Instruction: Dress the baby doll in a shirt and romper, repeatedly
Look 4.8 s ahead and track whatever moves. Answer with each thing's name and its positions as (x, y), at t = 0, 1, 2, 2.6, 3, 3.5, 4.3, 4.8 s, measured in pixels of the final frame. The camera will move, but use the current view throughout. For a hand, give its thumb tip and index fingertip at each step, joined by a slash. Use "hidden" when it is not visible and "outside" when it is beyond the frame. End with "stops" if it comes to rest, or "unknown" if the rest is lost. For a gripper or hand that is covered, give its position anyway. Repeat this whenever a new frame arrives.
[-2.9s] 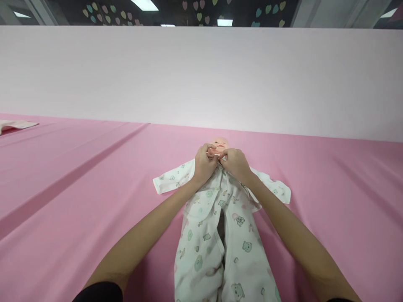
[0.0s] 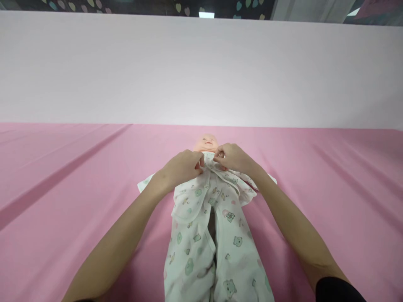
white printed baby shirt: (210, 180) (211, 182) (209, 168) (210, 172) (211, 183) (210, 182) (210, 186) (210, 187)
left hand: (201, 169)/(203, 169) (208, 188)/(211, 180) (204, 190)/(210, 181) (206, 195)/(208, 189) (206, 197)/(203, 200) (203, 196)/(207, 189) (202, 199)/(208, 192) (199, 200)/(203, 195)
right hand: (217, 160)/(217, 163) (217, 182)/(215, 182) (215, 192)/(216, 193) (215, 196)/(212, 198) (213, 200)/(213, 196) (213, 192)/(211, 190) (215, 197)/(212, 189) (213, 206)/(209, 189)

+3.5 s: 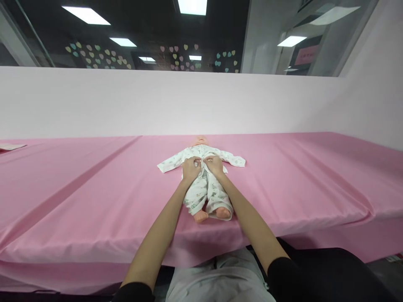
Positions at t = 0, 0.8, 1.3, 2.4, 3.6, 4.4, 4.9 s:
right hand: (204, 160)/(203, 161) (205, 162)/(204, 161) (204, 167)/(202, 160) (203, 149)/(202, 146) (204, 152)/(203, 151) (204, 152)/(204, 149) (208, 161)/(209, 154)

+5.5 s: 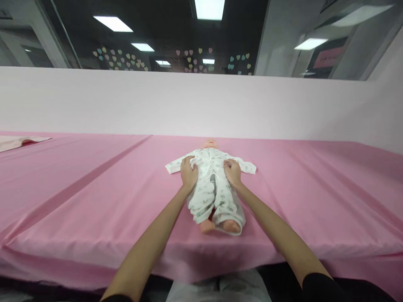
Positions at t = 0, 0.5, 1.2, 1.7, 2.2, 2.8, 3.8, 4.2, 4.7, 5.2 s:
left hand: (194, 165)/(196, 158) (208, 146)/(209, 149) (212, 147)/(212, 148) (211, 147)/(211, 148) (213, 147)/(213, 149) (212, 152)/(213, 155) (211, 155)/(211, 156) (211, 163)/(211, 166) (211, 166)/(211, 168) (212, 167)/(214, 168)
right hand: (226, 162)/(223, 160) (212, 149)/(208, 147) (215, 149)/(212, 144) (216, 148)/(214, 143) (217, 150)/(216, 145) (217, 156)/(213, 153) (216, 156)/(212, 156) (215, 166)/(211, 163) (214, 167)/(213, 168) (217, 167)/(214, 168)

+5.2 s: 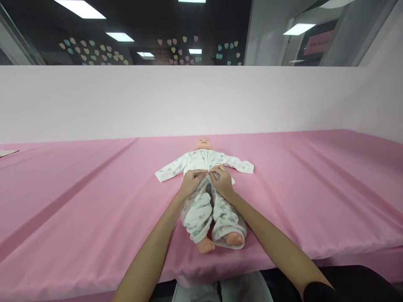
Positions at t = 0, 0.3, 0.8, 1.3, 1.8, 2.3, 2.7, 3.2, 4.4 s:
white printed romper pants: (213, 214) (213, 214) (213, 214) (213, 214) (213, 214) (212, 208) (214, 217) (213, 220) (217, 290)
left hand: (206, 174)/(209, 173) (207, 174)/(207, 172) (206, 174)/(208, 171) (201, 174)/(203, 171) (161, 168)/(156, 160) (201, 176)/(199, 171) (204, 221)/(200, 213) (219, 244)/(204, 227) (202, 284)/outside
right hand: (212, 173)/(209, 174) (211, 174)/(207, 174) (210, 178)/(204, 170) (209, 175)/(205, 172) (243, 165)/(245, 161) (213, 173)/(215, 169) (222, 210)/(225, 203) (226, 211)/(225, 205) outside

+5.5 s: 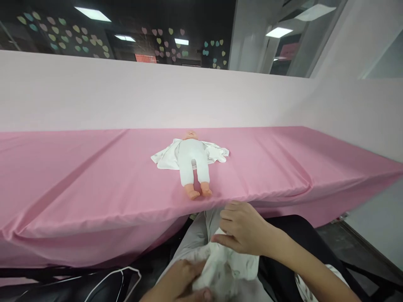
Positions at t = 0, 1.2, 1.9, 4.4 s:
white printed baby shirt: (191, 154) (191, 154) (191, 154) (207, 154)
white printed romper pants: (227, 268) (217, 218) (257, 232) hidden
right hand: (212, 239)/(228, 235) (212, 195)/(223, 199) (253, 156)/(259, 154) (168, 152)/(170, 147)

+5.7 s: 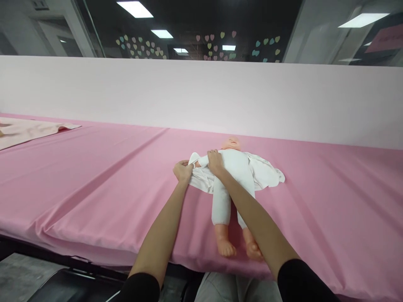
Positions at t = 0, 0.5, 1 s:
right hand: (212, 159)/(208, 156) (212, 156)/(212, 151) (225, 157)/(224, 154)

